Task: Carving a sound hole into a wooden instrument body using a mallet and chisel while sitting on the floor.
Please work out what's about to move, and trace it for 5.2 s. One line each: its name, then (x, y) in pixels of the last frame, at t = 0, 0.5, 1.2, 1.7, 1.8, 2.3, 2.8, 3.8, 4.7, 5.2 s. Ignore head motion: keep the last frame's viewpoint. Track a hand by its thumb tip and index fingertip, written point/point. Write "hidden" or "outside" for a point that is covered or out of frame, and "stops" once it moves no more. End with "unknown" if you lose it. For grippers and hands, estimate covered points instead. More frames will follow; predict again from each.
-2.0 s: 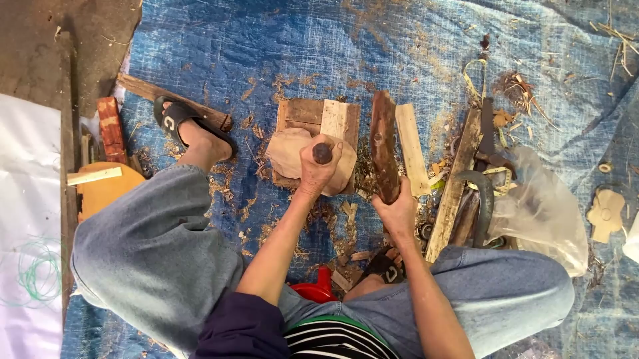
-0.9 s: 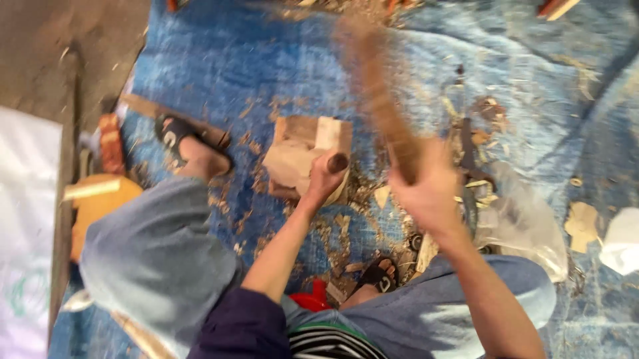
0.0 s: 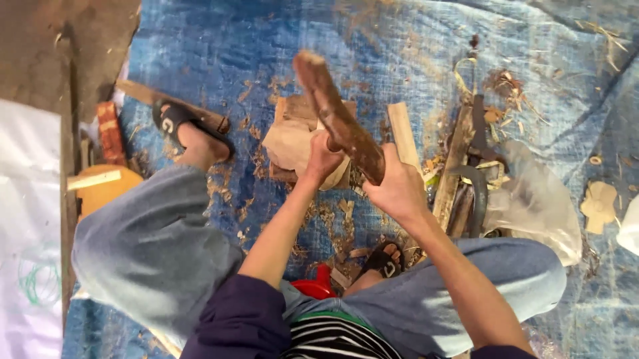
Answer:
wooden club mallet: (339, 120) (332, 123) (511, 71) (402, 122) (372, 153) (339, 162) (339, 168) (358, 172) (370, 167) (400, 164)
wooden-handled chisel: (330, 146) (327, 147) (334, 144) (329, 139) (329, 139) (365, 178) (360, 202) (304, 162) (264, 157) (278, 169)
wooden instrument body with hole: (302, 151) (302, 151) (302, 151) (302, 151) (302, 151) (302, 151) (302, 151) (302, 151) (312, 153) (327, 146)
left hand: (346, 149)/(338, 147) (347, 144)/(342, 139) (345, 148)/(337, 144) (350, 144)/(338, 132) (350, 136)/(339, 133) (388, 179)/(387, 175) (386, 209)/(385, 210) (310, 170)/(307, 170) (277, 150)/(272, 148) (287, 147)/(274, 134)
right hand: (368, 183)/(376, 160) (364, 183)/(373, 157) (447, 111)/(495, 77) (375, 179)/(389, 157) (358, 194)/(366, 179) (338, 212)/(349, 204) (335, 208)/(345, 207) (342, 205)/(354, 196) (349, 186)/(356, 170) (378, 175)/(378, 169)

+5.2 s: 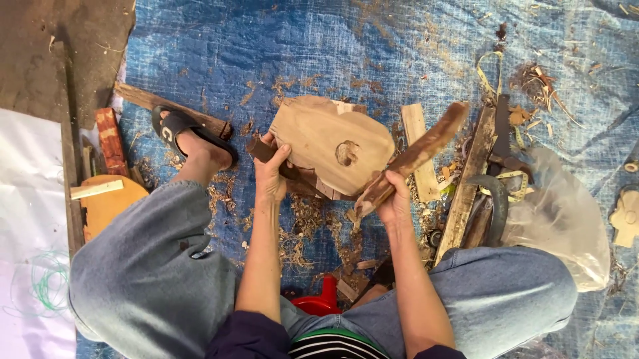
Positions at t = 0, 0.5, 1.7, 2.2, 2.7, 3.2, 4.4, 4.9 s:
wooden club mallet: (411, 160) (428, 170) (398, 162) (394, 164) (413, 163) (410, 166) (346, 114) (342, 111)
wooden-handled chisel: (281, 168) (275, 170) (282, 189) (270, 182) (306, 146) (315, 142) (335, 139) (341, 138)
wooden instrument body with hole: (330, 145) (340, 145) (320, 155) (313, 152) (307, 151) stops
left hand: (290, 145)/(276, 130) (282, 152)/(266, 127) (287, 166)/(278, 167) (277, 158)/(261, 155) (323, 124)/(318, 139) (334, 124)/(326, 139) (354, 131)/(347, 135) (366, 137)/(356, 126)
right hand: (386, 172)/(387, 165) (427, 197)/(405, 169) (378, 166)/(378, 163) (373, 168)/(371, 166) (384, 173)/(386, 170) (382, 177)/(384, 172) (368, 170)/(381, 150) (375, 166)/(385, 140)

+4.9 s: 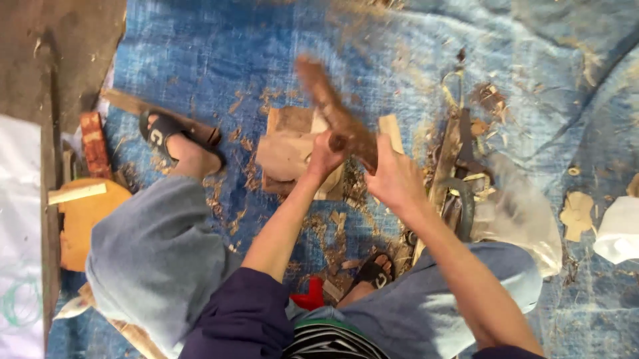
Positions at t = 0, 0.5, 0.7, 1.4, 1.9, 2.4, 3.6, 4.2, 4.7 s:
wooden club mallet: (339, 117) (336, 118) (465, 80) (362, 173) (347, 174) (348, 186) (348, 186) (350, 107) (347, 106)
wooden-handled chisel: (334, 145) (336, 146) (327, 144) (335, 148) (364, 197) (286, 149) (308, 142) (333, 134) (332, 137)
left hand: (357, 144)/(348, 134) (354, 146)/(346, 136) (338, 140)/(335, 142) (352, 150)/(348, 147) (381, 195)/(381, 197) (311, 140)/(309, 149) (328, 136)/(317, 138) (344, 139)/(342, 127) (349, 136)/(342, 126)
right hand: (369, 165)/(378, 142) (370, 165)/(381, 148) (434, 116)/(473, 81) (351, 211)/(358, 196) (343, 221)/(349, 220) (337, 216)/(352, 211) (340, 219)/(349, 208) (378, 164)/(383, 144) (366, 165)/(373, 145)

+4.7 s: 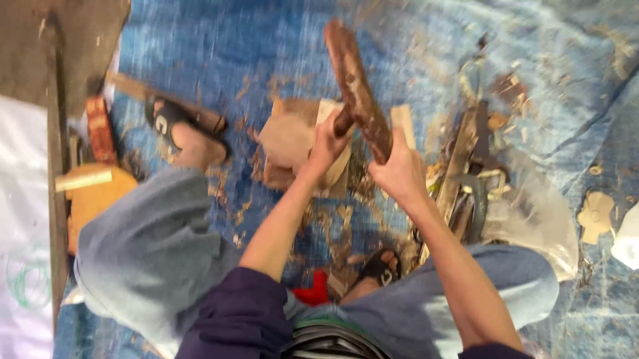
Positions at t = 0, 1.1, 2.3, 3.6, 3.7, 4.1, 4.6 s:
wooden club mallet: (358, 93) (354, 144) (355, 159) (366, 159) stops
wooden-handled chisel: (340, 125) (291, 103) (317, 148) (258, 177) (257, 169) (318, 151) (296, 131)
left hand: (359, 124)/(352, 113) (302, 90)/(295, 90) (318, 163)/(309, 158) (262, 161)/(254, 158) (266, 159)/(252, 152) (327, 167)/(324, 157) (319, 133)/(310, 134)
right hand: (375, 158)/(383, 137) (325, 165)/(340, 158) (330, 177)/(341, 165) (341, 173)/(351, 166) stops

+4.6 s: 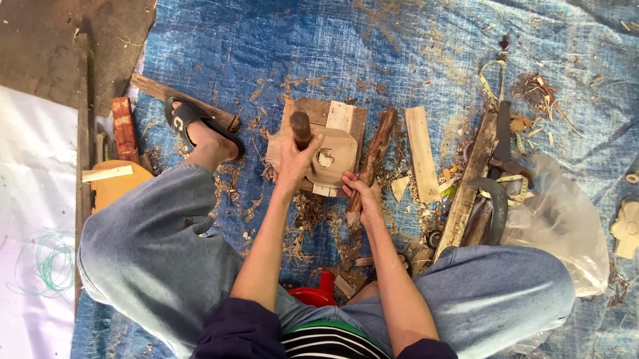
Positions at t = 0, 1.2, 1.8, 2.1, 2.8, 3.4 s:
wooden club mallet: (371, 166) (370, 164) (371, 164) (371, 164) (383, 148) (390, 73)
wooden-handled chisel: (302, 135) (322, 129) (325, 127) (334, 118) (351, 113) (352, 108)
left hand: (324, 136)/(315, 137) (345, 123)/(333, 126) (349, 125)/(339, 121) (357, 119)/(343, 124) (367, 115)/(361, 114) (367, 112)/(364, 108)
right hand: (347, 181)/(357, 171) (347, 183)/(357, 172) (347, 183)/(357, 171) (348, 184)/(358, 172) (365, 177)/(377, 164) (399, 140)/(415, 116)

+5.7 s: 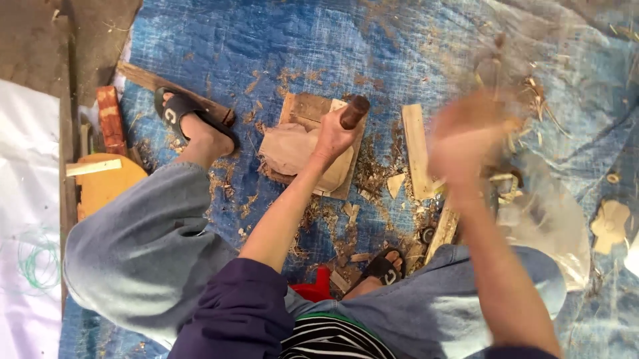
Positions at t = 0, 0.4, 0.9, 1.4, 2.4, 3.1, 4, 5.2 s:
wooden club mallet: (484, 115) (571, 78) (366, 152) (354, 143) (357, 144) (356, 142) (356, 97) (506, 121)
wooden-handled chisel: (348, 119) (344, 118) (332, 134) (317, 129) (305, 130) (320, 138) (345, 141) (335, 128)
left hand: (365, 118)/(358, 121) (354, 124)/(354, 119) (352, 137)/(343, 133) (335, 121)/(329, 127) (326, 117)/(320, 127) (340, 129)/(333, 137) (362, 142)/(354, 140) (351, 129)/(343, 131)
right hand: (440, 148)/(439, 145) (513, 69)/(600, 21) (335, 175)/(351, 167) (325, 169)/(338, 160) (329, 170)/(341, 164) (331, 170)/(343, 163) (374, 178)/(390, 156) (452, 177)/(484, 154)

